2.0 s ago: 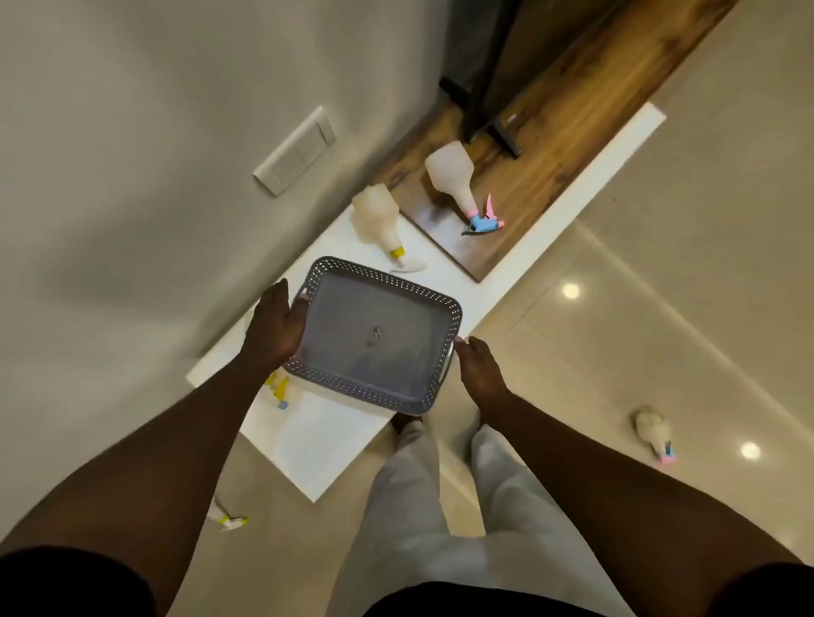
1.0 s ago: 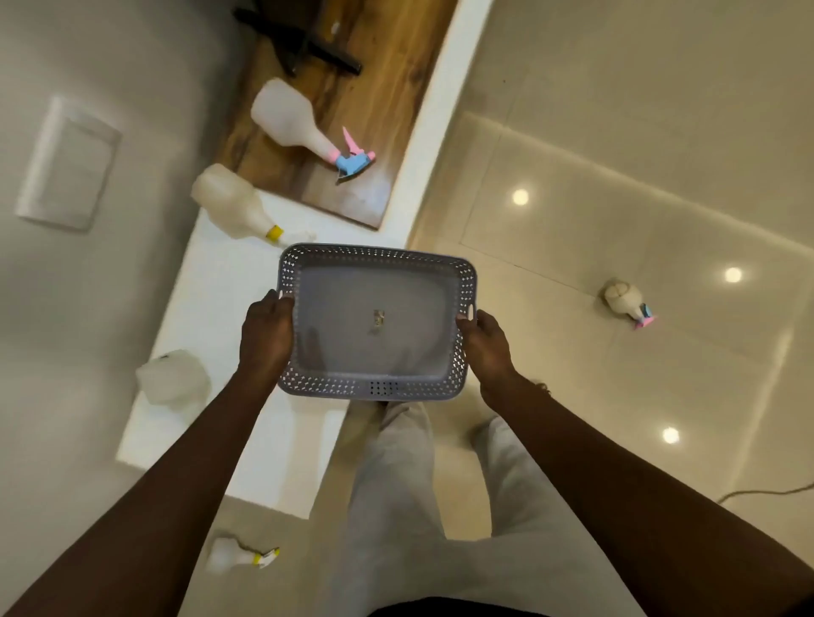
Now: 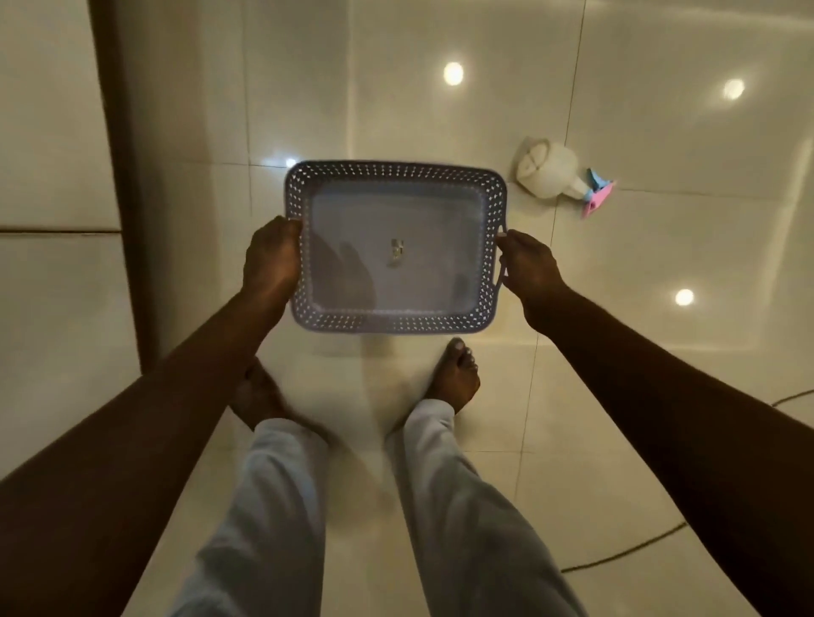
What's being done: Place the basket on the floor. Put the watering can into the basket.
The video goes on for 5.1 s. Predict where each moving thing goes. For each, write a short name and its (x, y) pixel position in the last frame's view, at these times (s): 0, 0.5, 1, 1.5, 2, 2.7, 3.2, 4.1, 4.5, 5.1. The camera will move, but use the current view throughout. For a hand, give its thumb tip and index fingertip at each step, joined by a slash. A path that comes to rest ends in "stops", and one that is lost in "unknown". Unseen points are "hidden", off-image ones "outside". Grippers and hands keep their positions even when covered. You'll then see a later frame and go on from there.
spray bottle with pink head and blue trigger: (560, 174) (560, 174) (560, 174) (575, 162) (435, 183) (357, 215) stops
left hand: (298, 223)/(310, 240) (329, 220)/(338, 236) (465, 160)/(457, 127) (563, 167)/(556, 136) (419, 217)/(404, 184) (358, 237)/(345, 217) (299, 334)/(292, 313) outside outside outside
right hand: (499, 243)/(489, 252) (493, 237)/(483, 244) (550, 205)/(541, 212) (578, 166)/(558, 170) (430, 210)/(450, 177) (363, 241)/(373, 196) (375, 332)/(377, 298) outside outside outside

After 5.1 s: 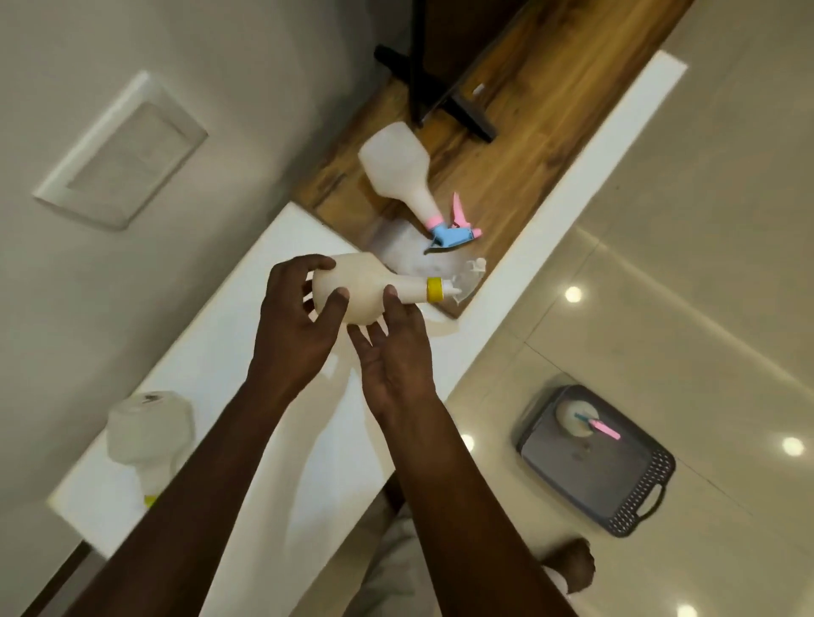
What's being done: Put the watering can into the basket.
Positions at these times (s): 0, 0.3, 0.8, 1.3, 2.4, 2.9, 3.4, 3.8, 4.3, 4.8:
spray bottle with white head and yellow collar: (375, 288) (499, 357) (607, 468) (563, 459) (561, 450) stops
spray bottle with blue head and pink trigger: (407, 178) (407, 178) (407, 178) (407, 178) (407, 178) (407, 178) (413, 187) (412, 190) (447, 204) (661, 348)
left hand: (342, 292)/(332, 264) (487, 366)/(481, 334) (610, 467)/(603, 447) (559, 466)/(556, 453) (548, 473)/(546, 456) (480, 335)/(487, 308) (418, 162)/(417, 129) (411, 165)/(409, 138) (449, 196)/(436, 162) (685, 365)/(677, 324)
right hand: (383, 293)/(387, 286) (537, 385)/(556, 362) (632, 504)/(658, 487) (574, 483)/(591, 471) (575, 523)/(585, 509) (517, 410)/(528, 385) (429, 228)/(411, 229) (415, 194)/(394, 203) (466, 216)/(463, 211) (708, 383)/(712, 365)

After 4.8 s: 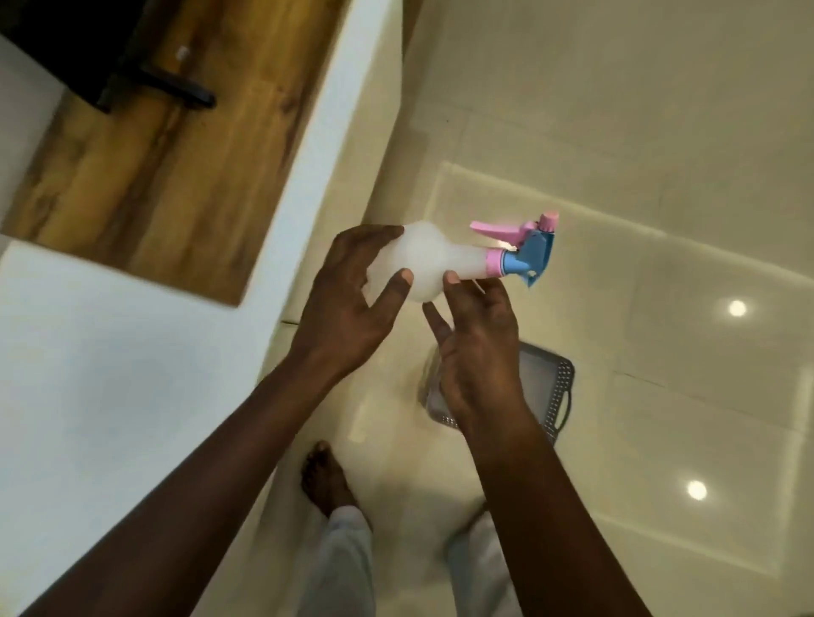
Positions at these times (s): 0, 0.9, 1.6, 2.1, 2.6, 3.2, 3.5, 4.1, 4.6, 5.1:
spray bottle with blue head and pink trigger: (435, 261) (523, 387) (515, 370) stops
spray bottle with yellow trigger and blue nozzle: outside outside outside outside outside outside outside outside outside (458, 393)
left hand: (409, 271)/(397, 230) (524, 396)/(528, 393) (519, 391)/(512, 385) (472, 443)/(465, 426) (22, 545)/(24, 509) outside outside outside (15, 451)/(12, 420) (464, 428)/(417, 376)
right hand: (448, 281)/(463, 261) (529, 399)/(539, 379) (522, 391)/(536, 366) (480, 448)/(482, 417) (126, 479)/(140, 443) outside outside outside (34, 441)/(35, 365) (483, 425)/(494, 364)

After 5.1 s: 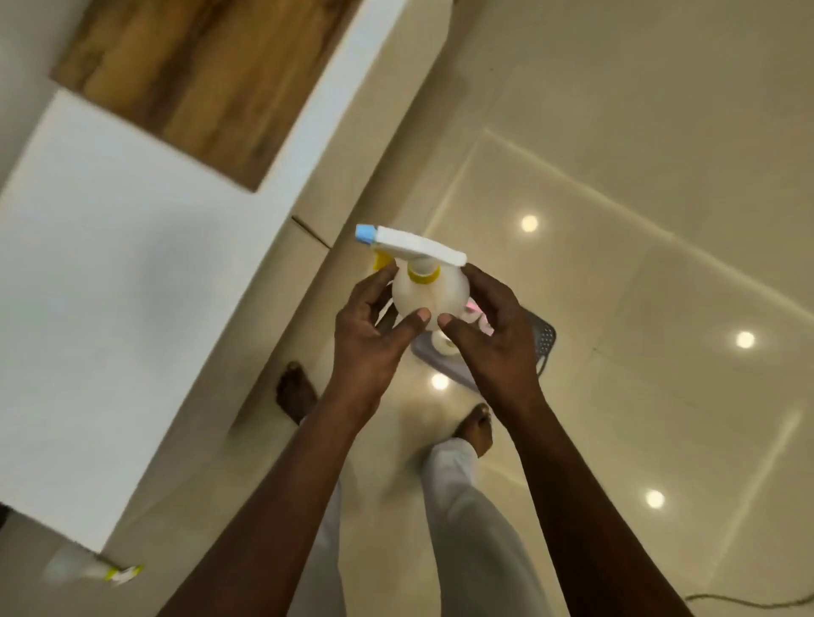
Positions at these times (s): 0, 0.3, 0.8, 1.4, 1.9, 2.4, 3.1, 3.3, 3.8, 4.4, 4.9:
spray bottle with yellow trigger and blue nozzle: (427, 282) (510, 360) (490, 370) (479, 359) (470, 355) stops
left hand: (427, 314)/(397, 267) (502, 386)/(496, 350) (473, 374)/(471, 365) (468, 367)/(464, 368) (456, 387)/(454, 377) (323, 429)/(316, 405) outside outside outside outside outside
right hand: (444, 317)/(466, 270) (520, 394)/(542, 349) (490, 386)/(507, 359) (477, 368)/(492, 348) (483, 403)/(494, 384) (404, 429)/(398, 391) outside outside outside outside outside

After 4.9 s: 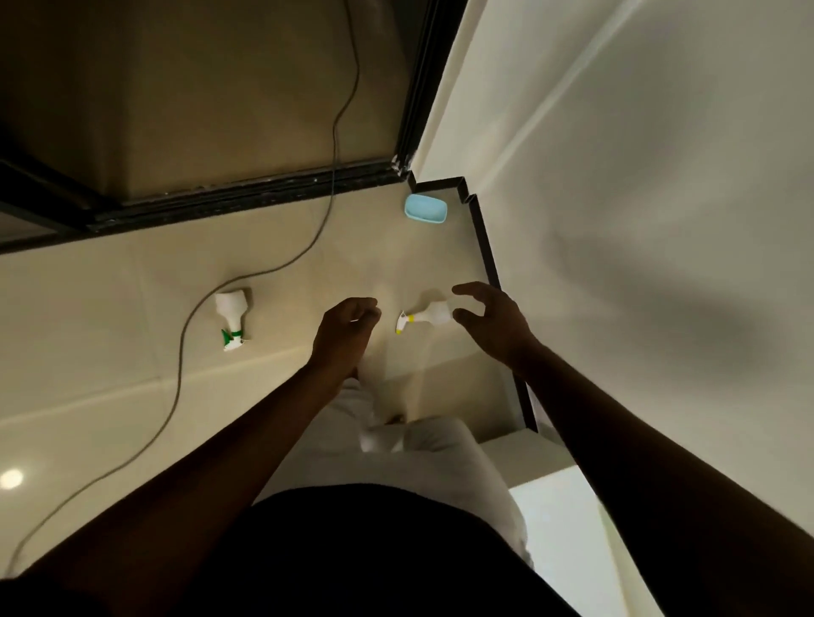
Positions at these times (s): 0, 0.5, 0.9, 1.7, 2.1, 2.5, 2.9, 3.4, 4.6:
spray bottle with white head and yellow nozzle: (430, 315) (430, 315) (430, 315) (426, 313) (397, 312) (326, 345) (239, 498) outside outside
left hand: (375, 312)/(378, 307) (418, 300)/(413, 297) (429, 323)/(425, 323) (429, 314)/(430, 315) (401, 316)/(394, 320) (333, 349)/(319, 351) (251, 500)/(230, 506) outside outside
right hand: (456, 313)/(454, 290) (468, 286)/(459, 273) (449, 304)/(443, 295) (427, 311)/(426, 302) (402, 309)/(397, 298) (331, 340)/(320, 321) (247, 482)/(223, 464) outside outside

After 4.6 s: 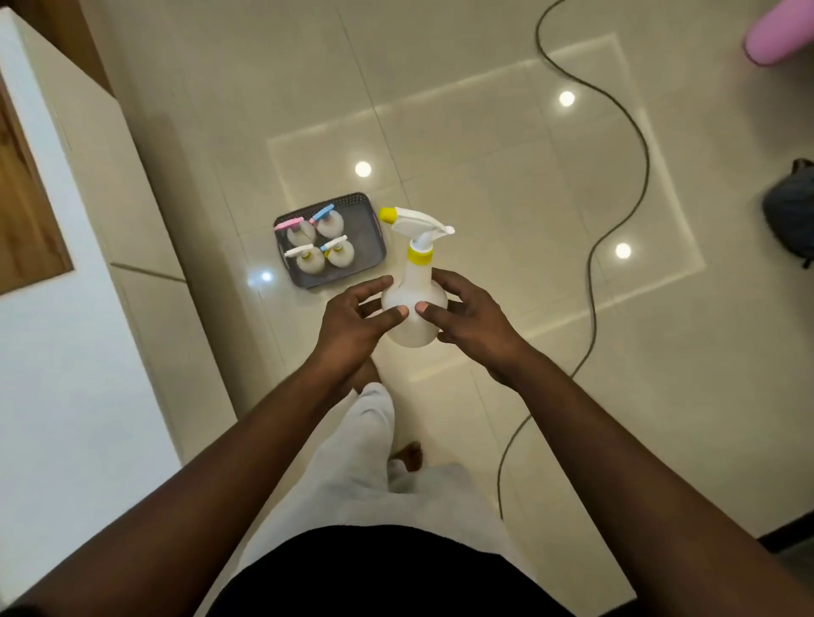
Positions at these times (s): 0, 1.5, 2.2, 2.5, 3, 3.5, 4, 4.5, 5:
spray bottle with white head and yellow nozzle: (415, 296) (352, 196) (349, 201) (339, 183) (339, 183) hidden hidden hidden hidden
left hand: (405, 310)/(390, 282) (366, 213)/(357, 217) (365, 218)/(353, 220) (369, 221)/(362, 226) (285, 169)/(286, 166) (196, 220)/(193, 215) (273, 552)/(260, 535) outside outside
right hand: (421, 301)/(424, 269) (368, 213)/(357, 203) (370, 214)/(353, 204) (375, 216)/(367, 206) (306, 169)/(300, 169) (243, 206)/(232, 210) (273, 502)/(256, 500) outside outside

